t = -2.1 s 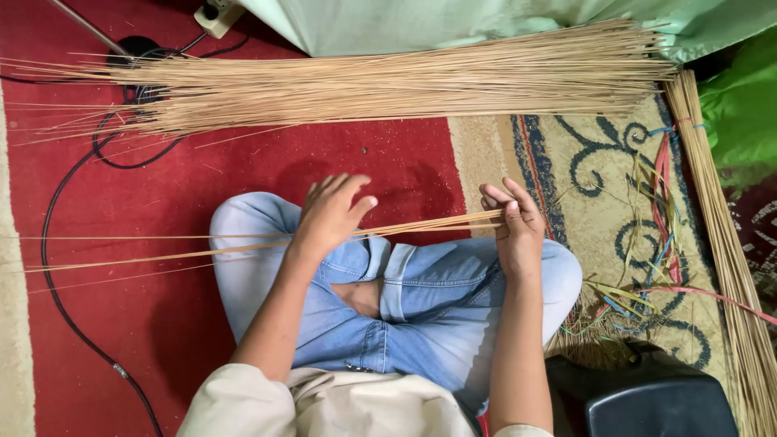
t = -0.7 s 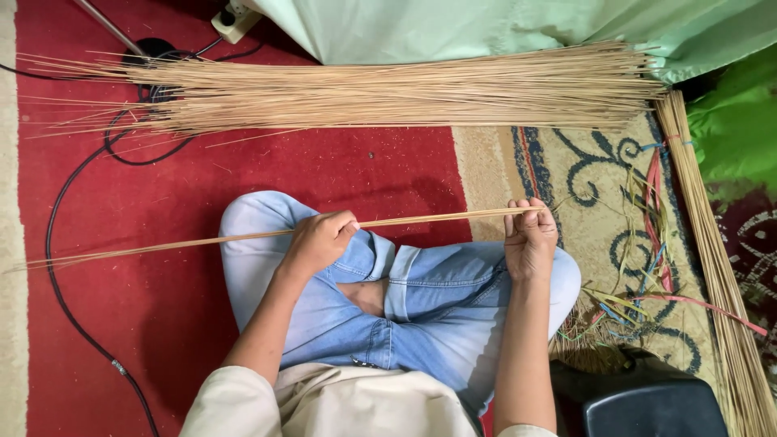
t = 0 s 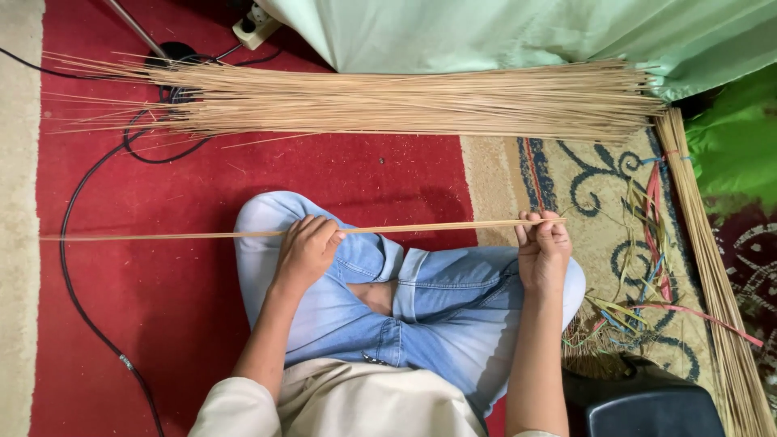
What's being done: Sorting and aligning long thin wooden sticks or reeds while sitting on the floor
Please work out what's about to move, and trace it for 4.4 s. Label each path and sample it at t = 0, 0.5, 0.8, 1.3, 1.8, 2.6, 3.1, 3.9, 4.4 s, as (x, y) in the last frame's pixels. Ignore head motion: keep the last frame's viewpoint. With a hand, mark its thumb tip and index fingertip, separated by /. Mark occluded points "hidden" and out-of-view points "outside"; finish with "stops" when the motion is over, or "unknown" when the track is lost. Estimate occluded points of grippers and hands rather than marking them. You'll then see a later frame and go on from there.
small bunch of thin reeds: (301, 232) (332, 233) (358, 237) (294, 245) (318, 240) (317, 245) (312, 229) (310, 219) (308, 220)
left hand: (345, 231)/(333, 240) (349, 233)/(333, 243) (361, 239)/(343, 249) (328, 245)/(314, 258) (355, 243)/(345, 252) (347, 243)/(328, 261) (358, 235)/(357, 234) (483, 249)/(486, 249) (487, 248)/(476, 253)
right hand: (553, 223)/(547, 215) (567, 243)/(556, 233) (560, 245)/(548, 234) (615, 253)/(625, 244) (608, 255)/(609, 254) (602, 264)/(604, 235) (561, 252)/(554, 240) (544, 257)/(540, 234) (544, 254)/(545, 251)

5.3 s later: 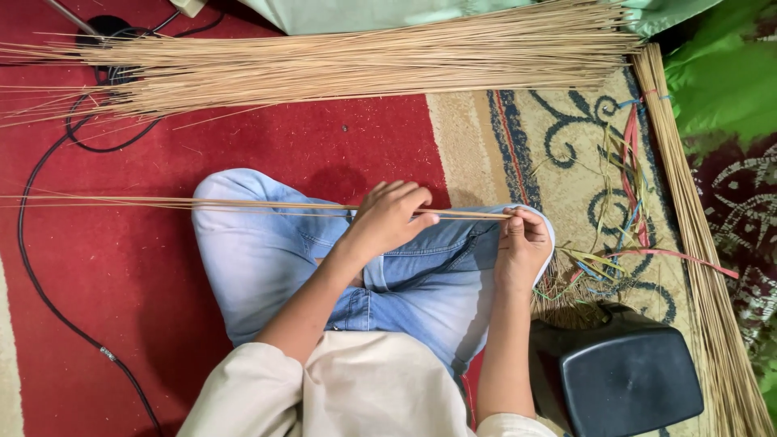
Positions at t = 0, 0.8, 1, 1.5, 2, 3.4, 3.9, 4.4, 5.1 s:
small bunch of thin reeds: (267, 204) (265, 216) (266, 213) (271, 213) (264, 210) (266, 222) (280, 221) (286, 221) (300, 226)
left hand: (434, 215)/(427, 205) (416, 208)/(413, 209) (458, 208)/(462, 190) (448, 180)/(448, 193) (349, 199)/(345, 187) (315, 223)/(303, 222) (305, 218)/(297, 226) (315, 218)/(303, 226) (317, 222)/(306, 231)
right hand: (518, 216)/(519, 214) (512, 205)/(504, 192) (510, 204)/(504, 190) (514, 205)/(509, 196) (520, 206)/(515, 196) (577, 202)/(555, 236) (606, 223)/(564, 246) (594, 214)/(573, 240) (610, 224)/(578, 247)

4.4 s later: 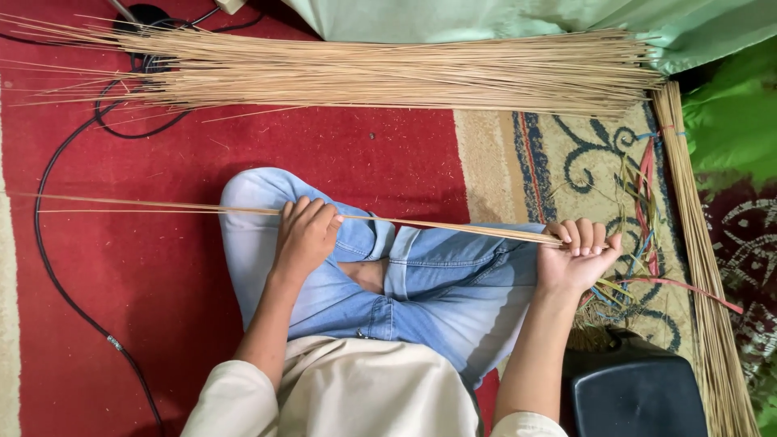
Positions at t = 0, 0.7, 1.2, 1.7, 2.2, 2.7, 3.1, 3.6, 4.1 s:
small bunch of thin reeds: (316, 215) (330, 221) (338, 224) (357, 223) (407, 223) (464, 225) (417, 220) (359, 225) (322, 218)
left hand: (345, 215)/(332, 222) (347, 219)/(333, 227) (340, 222)/(328, 228) (339, 221)/(328, 229) (347, 224)/(332, 231) (362, 228)/(345, 236) (343, 217)/(327, 229) (329, 225)/(318, 231) (329, 219)/(320, 225)
right hand: (620, 233)/(597, 256) (636, 243)/(603, 263) (651, 255)/(605, 258) (649, 231)/(618, 254) (611, 207)/(588, 236) (583, 202)/(562, 234) (610, 208)/(586, 236) (669, 256)/(622, 252) (638, 221)/(642, 224)

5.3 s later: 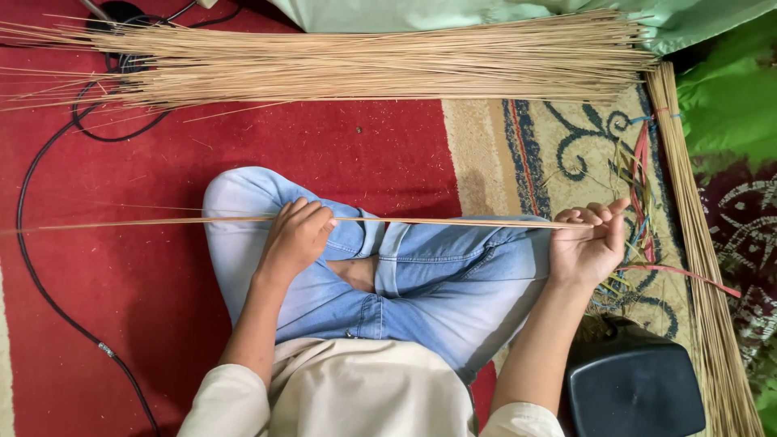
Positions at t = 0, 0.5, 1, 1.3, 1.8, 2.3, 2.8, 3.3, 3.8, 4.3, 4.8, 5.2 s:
small bunch of thin reeds: (303, 218) (297, 217) (285, 217) (284, 218) (281, 196) (286, 165) (282, 168) (281, 172) (281, 171) (286, 168) (280, 162) (278, 165)
left hand: (337, 217)/(324, 229) (334, 216)/(324, 229) (321, 215)/(313, 224) (322, 217)/(314, 223) (335, 198)/(328, 204) (343, 165)/(338, 167) (342, 169)/(341, 172) (345, 175)/(344, 170) (347, 173)/(346, 168) (349, 170)/(347, 164) (344, 164)/(344, 165) (343, 166)/(342, 168)
right hand: (623, 218)/(628, 201) (642, 218)/(598, 191) (560, 219)/(564, 184) (538, 214)/(554, 183) (575, 205)/(596, 185) (468, 158)/(479, 157) (457, 171)/(456, 170) (467, 179)/(460, 182) (462, 174)/(460, 175) (459, 167)/(458, 165) (455, 171)/(452, 166) (453, 169)/(449, 167)

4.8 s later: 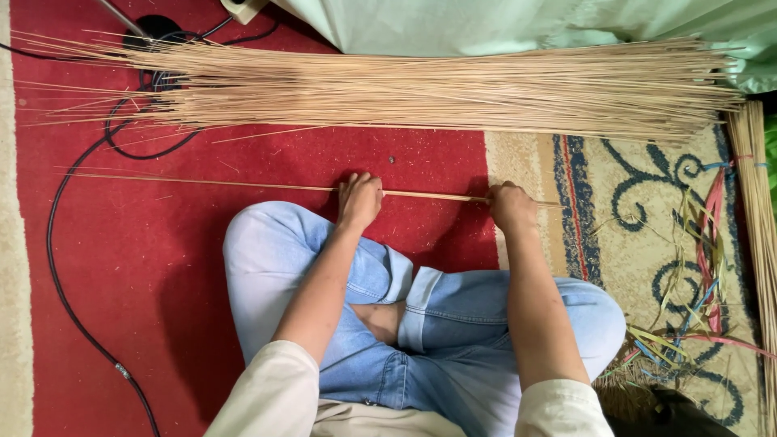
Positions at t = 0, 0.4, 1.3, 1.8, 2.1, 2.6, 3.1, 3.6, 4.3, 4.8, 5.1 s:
small bunch of thin reeds: (316, 188) (314, 191) (312, 189) (312, 193) (311, 192) (283, 176) (290, 192) (301, 193) (305, 193) stops
left hand: (379, 193)/(379, 194) (378, 195)/(377, 197) (378, 195)/(377, 197) (378, 200)/(376, 196) (374, 204)/(374, 193) (319, 187)/(318, 190) (365, 198)/(361, 198) (374, 201)/(376, 197) (381, 200)/(379, 194) (390, 164)/(384, 145) (389, 150)/(384, 124)
right hand: (494, 205)/(491, 199) (492, 203)/(488, 200) (489, 205)/(486, 202) (483, 207)/(484, 201) (485, 202)/(488, 195) (508, 207)/(518, 221) (512, 201)/(525, 212) (495, 207)/(492, 209) (503, 208)/(504, 205) (500, 203)/(504, 189) (503, 191)/(506, 173)

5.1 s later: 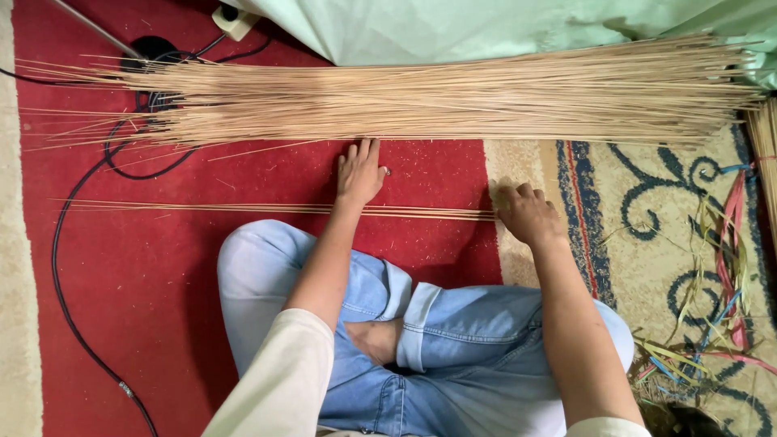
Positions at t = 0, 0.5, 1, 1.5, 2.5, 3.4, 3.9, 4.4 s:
single thin reed: hidden (433, 137) (439, 156) (314, 230) (527, 361) (545, 412) (556, 415) (577, 404)
left hand: (383, 168)/(377, 141) (382, 153)/(382, 135) (370, 159)/(373, 149) (310, 230)/(302, 234) (305, 325)/(304, 328) (387, 351)/(383, 354) (390, 345)/(392, 354) (372, 309)/(378, 319)
right hand: (502, 210)/(505, 190) (497, 193)/(505, 163) (515, 169)/(517, 161) (498, 239)/(499, 233) (498, 334)/(498, 333) (471, 369)/(474, 375) (474, 369)/(471, 370) (496, 355)/(489, 353)

